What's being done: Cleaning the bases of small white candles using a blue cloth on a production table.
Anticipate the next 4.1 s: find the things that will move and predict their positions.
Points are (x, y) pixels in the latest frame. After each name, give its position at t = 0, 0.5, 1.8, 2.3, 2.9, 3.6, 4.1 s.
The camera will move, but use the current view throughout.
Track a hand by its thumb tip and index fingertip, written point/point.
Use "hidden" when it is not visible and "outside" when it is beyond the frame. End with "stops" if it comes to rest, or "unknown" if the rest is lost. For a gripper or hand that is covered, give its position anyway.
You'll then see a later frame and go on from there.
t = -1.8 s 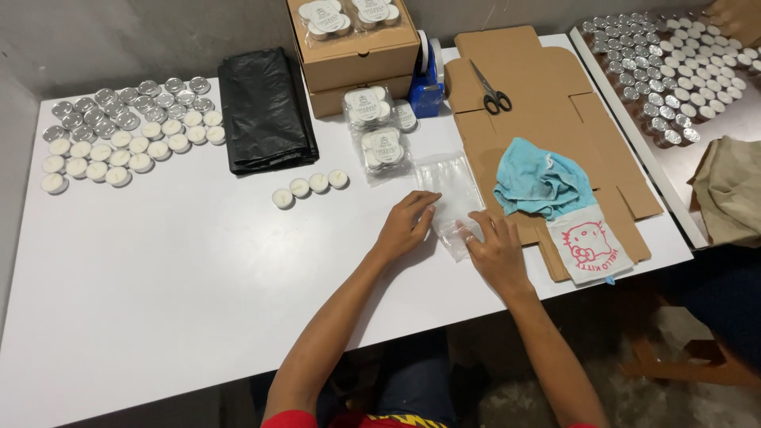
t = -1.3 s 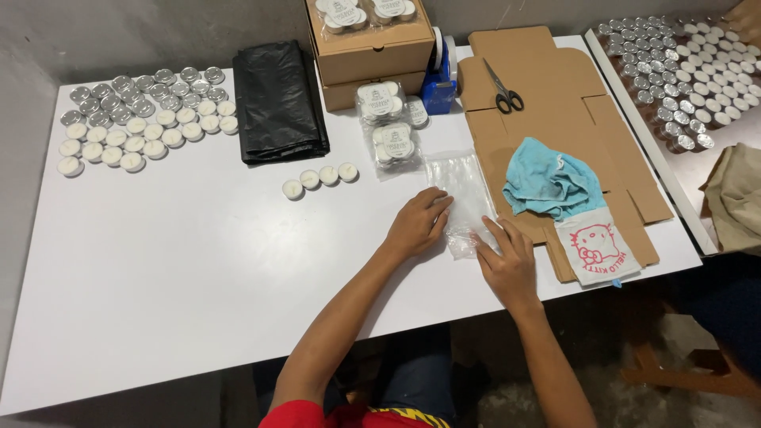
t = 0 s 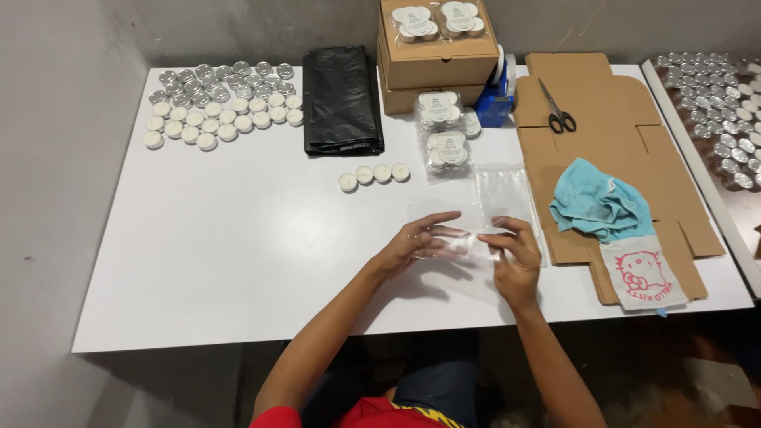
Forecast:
clear plastic bag: (452, 232) (360, 213) (355, 206) (349, 204) (347, 204) (350, 211) (351, 203)
white tealight candle: (401, 172) (401, 172) (401, 172) (401, 172) (399, 188) (406, 181) (400, 186)
left hand: (427, 234)/(458, 212) (339, 200)/(356, 185) (333, 199)/(342, 188) (325, 193)/(333, 187) (324, 193)/(335, 190) (329, 197)/(331, 193) (330, 201)/(334, 186)
right hand: (492, 239)/(482, 237) (391, 208)/(402, 179) (380, 201)/(379, 200) (400, 188)/(411, 171) (390, 197)/(401, 178) (395, 190)/(411, 174) (388, 195)/(407, 181)

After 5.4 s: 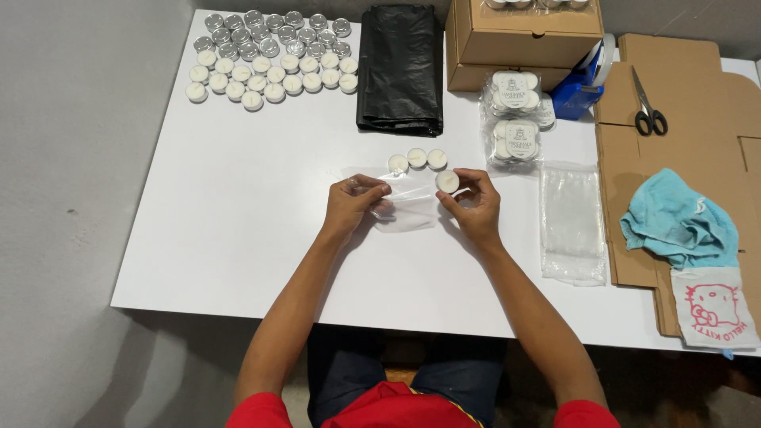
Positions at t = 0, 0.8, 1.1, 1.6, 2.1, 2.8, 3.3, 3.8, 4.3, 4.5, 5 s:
clear plastic bag: (396, 200) (394, 202) (394, 202) (391, 205) (392, 203) (409, 204) (408, 210) (409, 214) (411, 215) (414, 212) (408, 202)
white tealight candle: (447, 182) (439, 188) (435, 193) (435, 189) (430, 196) (419, 193) (408, 191) (399, 196) (398, 195) (387, 185) (379, 182)
left hand: (390, 189)/(384, 184) (389, 190)/(386, 186) (390, 192)/(387, 187) (391, 192)/(389, 187) (387, 189)/(387, 183) (397, 211)/(399, 185) (402, 215)/(407, 190) (409, 216)/(415, 193) (405, 198)/(415, 196) (387, 191)/(400, 185) (385, 184)/(398, 176)
right hand: (438, 192)/(455, 173) (432, 203)/(440, 177) (431, 212)/(435, 181) (431, 205)/(440, 177) (424, 211)/(433, 184) (426, 208)/(433, 203) (432, 212)/(422, 200) (435, 212)/(408, 199) (439, 210)/(408, 193) (449, 201)/(436, 194) (433, 175)/(447, 152)

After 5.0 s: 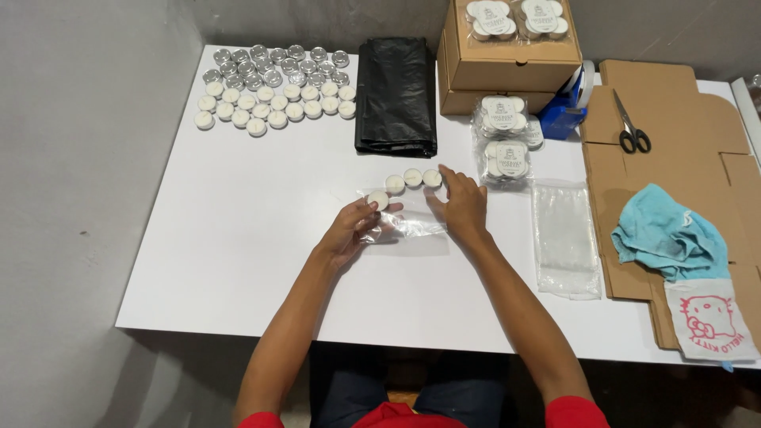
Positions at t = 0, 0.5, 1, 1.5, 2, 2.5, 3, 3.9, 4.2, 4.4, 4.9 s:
clear plastic bag: (404, 219) (402, 216) (398, 213) (410, 226) (409, 222) (410, 222) (408, 223) (385, 203) (392, 206) (393, 207) (397, 214)
white tealight candle: (377, 201) (374, 199) (371, 196) (387, 208) (387, 205) (387, 203) (383, 203) (362, 196) (362, 195) (364, 196) (372, 203)
white tealight candle: (432, 178) (446, 195) (443, 194) (422, 212) (414, 204) (410, 203) (404, 199) (382, 187) (382, 187) (384, 189) (392, 196)
white tealight candle: (413, 177) (413, 177) (413, 177) (413, 177) (413, 177) (413, 177) (413, 177) (412, 178) (439, 175) (432, 187) (425, 204)
left hand: (382, 202)/(395, 195) (375, 200)/(390, 192) (372, 197)/(388, 191) (393, 218)/(402, 200) (390, 223)/(397, 201) (389, 223)/(395, 201) (387, 227)/(394, 200) (354, 188)/(377, 191) (354, 188)/(377, 192) (356, 190)/(378, 193) (370, 198)/(388, 196)
right hand: (429, 193)/(442, 171) (443, 209)/(447, 184) (438, 208)/(444, 184) (427, 224)/(420, 200) (428, 220)/(426, 197) (424, 218)/(423, 210) (419, 218)/(417, 206) (412, 191)/(420, 174) (436, 187)/(445, 166) (432, 202)/(433, 178) (432, 220)/(424, 194)

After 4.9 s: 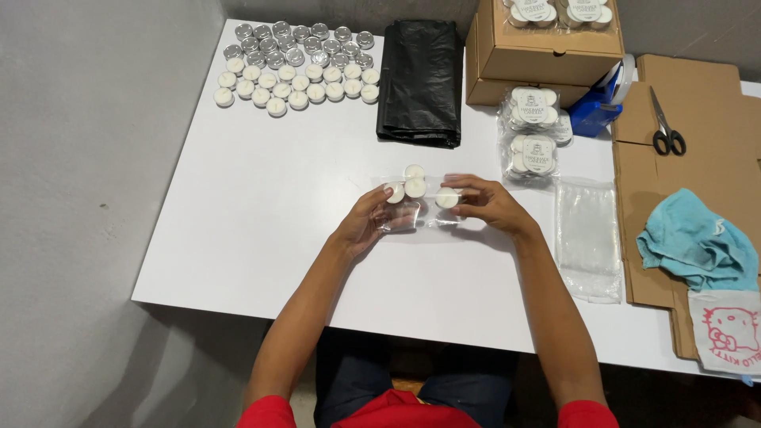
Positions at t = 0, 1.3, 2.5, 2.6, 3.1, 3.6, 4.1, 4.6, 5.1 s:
clear plastic bag: (419, 206) (429, 216) (392, 184) (392, 185) (399, 189) (408, 197) (416, 207) (414, 205) (403, 182)
white tealight candle: (394, 193) (406, 196) (366, 177) (367, 178) (370, 180) (379, 185) (389, 191) (390, 190) (378, 184)
white tealight candle: (415, 187) (428, 194) (385, 164) (385, 166) (389, 169) (400, 177) (411, 185) (411, 183) (396, 171)
white tealight candle: (447, 197) (417, 215) (377, 196) (377, 197) (379, 201) (386, 207) (393, 214) (391, 213) (391, 202)
white tealight candle: (415, 172) (415, 172) (415, 172) (415, 172) (457, 162) (439, 184) (427, 214) (413, 207) (409, 192)
left hand: (393, 188)/(410, 186) (402, 215)/(414, 196) (359, 176)/(380, 162) (358, 175)/(380, 163) (361, 174)/(384, 166) (371, 176)/(398, 176) (383, 186)/(405, 181) (384, 187)/(402, 177) (376, 182)/(386, 167)
right hand: (453, 213)/(447, 187) (453, 215)/(431, 214) (426, 192)/(435, 175) (418, 191)/(430, 171) (458, 172)/(466, 160) (445, 196)/(442, 173) (442, 212)/(432, 196) (449, 200)/(429, 202) (423, 188)/(421, 178)

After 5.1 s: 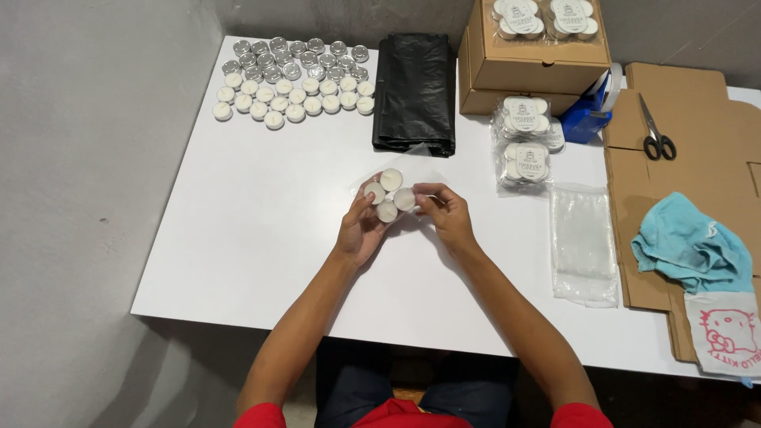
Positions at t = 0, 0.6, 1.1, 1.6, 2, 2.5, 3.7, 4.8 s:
clear plastic bag: (398, 190) (426, 205) (447, 201) (444, 204) (446, 203) (446, 208) (445, 210) (440, 211)
white tealight candle: (373, 193) (409, 222) (431, 217) (431, 218) (432, 220) (432, 225) (428, 227) (425, 228)
white tealight candle: (391, 180) (415, 203) (436, 201) (434, 204) (435, 206) (436, 211) stops
white tealight candle: (386, 210) (428, 226) (453, 221) (453, 221) (453, 222) (452, 226) (451, 229) (447, 229)
white tealight candle: (404, 200) (437, 208) (459, 203) (456, 208) (458, 207) (457, 211) stops
round printed paper label: (554, 134) (554, 134) (554, 134) (554, 134) (554, 134) (554, 134) (558, 130) (462, 140)
left hand: (371, 191)/(381, 176) (406, 207)/(404, 189) (422, 192)/(430, 189) (425, 199)/(431, 187) (418, 198)/(429, 188) (431, 199)/(443, 193) (424, 201)/(439, 188) (423, 201)/(439, 188)
right hand: (418, 196)/(416, 186) (445, 194)/(443, 182) (469, 190)/(463, 178) (465, 189)/(465, 191) (467, 188)/(466, 190) (466, 192)/(466, 196) (565, 138)/(573, 138) (480, 135)/(464, 120)

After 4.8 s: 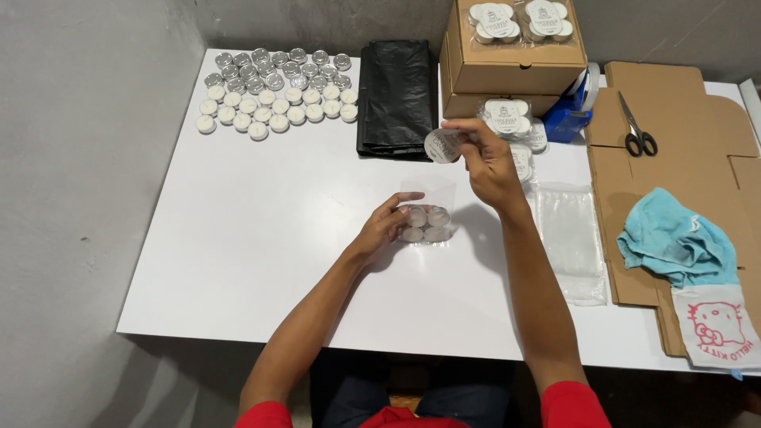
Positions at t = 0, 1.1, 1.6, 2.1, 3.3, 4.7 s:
round printed paper label: (444, 145) (427, 199) (430, 211) (426, 212) (421, 222) (423, 221)
left hand: (409, 207)/(424, 193) (404, 237)/(422, 197) (405, 237)/(423, 196) (403, 236)/(422, 196) (403, 239)/(419, 196) (402, 201)/(425, 195)
right hand: (461, 139)/(444, 126) (438, 183)/(426, 182) (436, 198)/(436, 198) (432, 199)/(434, 201) (434, 214)/(428, 214) (445, 209)/(436, 204)

